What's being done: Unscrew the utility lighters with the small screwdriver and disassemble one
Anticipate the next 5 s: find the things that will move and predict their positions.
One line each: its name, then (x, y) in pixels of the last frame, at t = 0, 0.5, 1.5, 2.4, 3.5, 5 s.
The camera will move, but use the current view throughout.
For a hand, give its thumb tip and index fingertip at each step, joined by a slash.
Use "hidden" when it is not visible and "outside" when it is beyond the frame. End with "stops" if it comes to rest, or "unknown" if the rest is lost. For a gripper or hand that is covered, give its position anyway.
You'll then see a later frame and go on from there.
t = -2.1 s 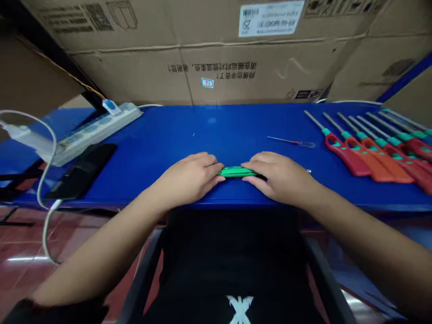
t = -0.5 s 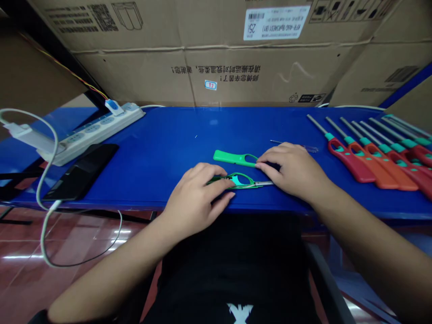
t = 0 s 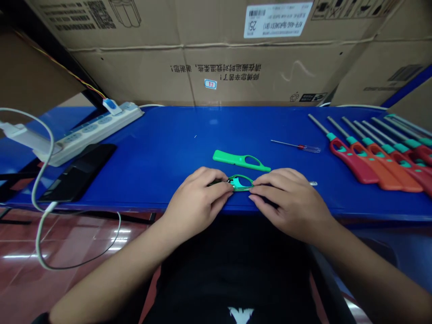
left hand: (229, 193)/(233, 190) (229, 192)/(233, 191) (227, 190)/(238, 190) (228, 193)/(232, 192) (201, 191)/(213, 187) (197, 175)/(203, 171)
right hand: (255, 196)/(252, 194) (255, 193)/(249, 192) (258, 191)/(252, 190) (260, 186)/(252, 188) (236, 189)/(233, 190) (223, 188)/(214, 184)

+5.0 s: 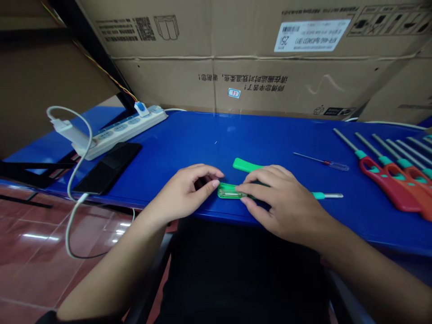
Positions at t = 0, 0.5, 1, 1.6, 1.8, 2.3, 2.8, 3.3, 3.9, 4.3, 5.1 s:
green lighter casing half: (257, 169) (257, 169) (257, 169) (257, 169) (260, 171) (252, 167) (249, 189) (248, 192) (248, 191) (250, 193) (253, 199)
left hand: (220, 182)/(225, 178) (223, 203)/(229, 189) (225, 206)/(232, 190) (224, 202)/(234, 187) (222, 201)/(231, 183) (241, 174)/(243, 160) (241, 204)/(240, 184) (237, 203)/(238, 184) (237, 206)/(239, 185) (238, 207)/(241, 188) (242, 217)/(244, 196)
right hand: (246, 199)/(236, 192) (237, 198)/(223, 201) (235, 197)/(225, 204) (250, 182)/(242, 174) (271, 167)/(270, 163) (269, 175)/(262, 166) (284, 198)/(274, 190) (283, 197)/(275, 193) (277, 198)/(266, 183) (279, 198)/(266, 186) (278, 201)/(266, 189)

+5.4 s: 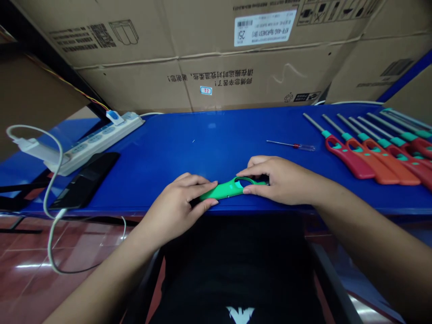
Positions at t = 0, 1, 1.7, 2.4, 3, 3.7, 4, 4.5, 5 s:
green utility lighter body with metal nozzle: (247, 189) (248, 193) (249, 205) (244, 194) (242, 188) (239, 182) (243, 180) (238, 186) (240, 187)
green lighter casing half: (232, 188) (232, 192) (233, 203) (228, 193) (229, 185) (229, 180) (230, 178) (227, 184) (228, 185)
teal lighter trigger: (239, 184) hidden hidden hidden hidden hidden hidden hidden (230, 182)
left hand: (215, 202)/(220, 184) (215, 205)/(223, 187) (215, 216)/(218, 198) (213, 204)/(216, 192) (216, 193)/(219, 182) (229, 189)/(221, 179) (227, 189)/(221, 176) (222, 188)/(227, 172) (225, 194)/(234, 172)
right hand: (243, 191)/(234, 179) (238, 202)/(227, 186) (248, 210)/(239, 198) (238, 201)/(230, 189) (243, 191)/(235, 177) (243, 184)/(235, 174) (246, 184)/(240, 168) (246, 189)/(242, 177) (245, 193)/(237, 170)

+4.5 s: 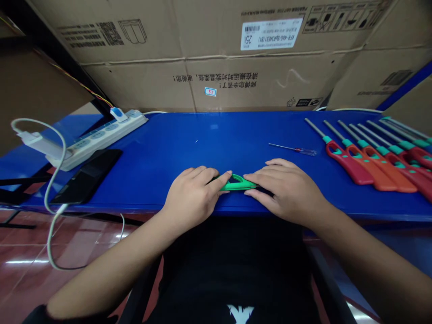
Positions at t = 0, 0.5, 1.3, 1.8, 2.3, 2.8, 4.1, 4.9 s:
green lighter casing half: (229, 184) (230, 185) (228, 182) (239, 163) stops
left hand: (225, 188)/(230, 173) (227, 195)/(236, 173) (221, 195)/(224, 162) (217, 193)/(217, 181) (218, 194)/(220, 190) (218, 194)/(219, 191) (219, 194)/(224, 176) (222, 193)/(229, 183)
right hand: (248, 190)/(244, 178) (247, 193)/(239, 171) (236, 185)/(224, 172) (248, 159)/(244, 158) (235, 193)/(229, 194) (232, 193)/(222, 185) (238, 191)/(242, 187) (234, 191)/(237, 190)

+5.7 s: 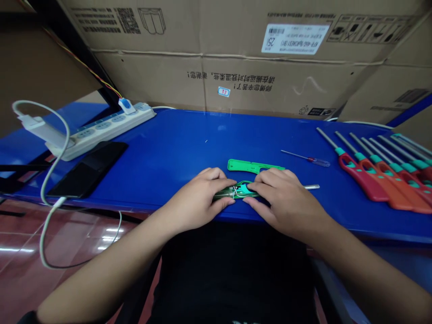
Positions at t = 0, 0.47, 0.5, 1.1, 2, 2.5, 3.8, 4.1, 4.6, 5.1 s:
left hand: (233, 200)/(240, 186) (233, 201)/(232, 196) (233, 201)/(233, 197) (232, 198)/(245, 198) (232, 199)/(241, 194) (213, 202)/(232, 194) (218, 200)/(232, 194) (217, 200)/(233, 194) (218, 200)/(232, 194) (231, 196)/(231, 194)
right hand: (248, 198)/(250, 191) (243, 202)/(240, 201) (243, 201)/(240, 202) (265, 205)/(257, 202) (249, 202)/(245, 202) (248, 201)/(245, 203) (248, 196)/(232, 191) (249, 200)/(236, 195) (246, 190)/(240, 190) (245, 193)/(247, 191)

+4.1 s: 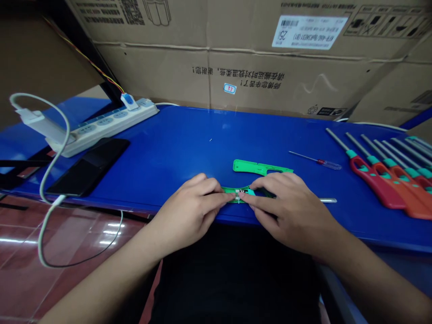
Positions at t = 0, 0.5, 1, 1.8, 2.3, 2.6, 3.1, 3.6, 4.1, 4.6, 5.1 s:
left hand: (222, 203)/(239, 196) (223, 203)/(237, 197) (237, 199)/(236, 197) (238, 201)/(244, 185) (237, 202)/(243, 189) (236, 201)/(244, 188) (236, 201)/(245, 187) (237, 201)/(245, 188) (237, 202)/(242, 188) (237, 202)/(246, 191) (236, 202)/(246, 191)
right hand: (256, 203)/(241, 197) (252, 193)/(246, 192) (251, 196)/(253, 194) (261, 194)/(261, 198) (263, 200)/(262, 200) (265, 200)/(265, 203) (275, 196)/(278, 200) (270, 188)/(266, 188) (253, 193)/(252, 194) (256, 192)/(253, 194) (252, 193)/(250, 198)

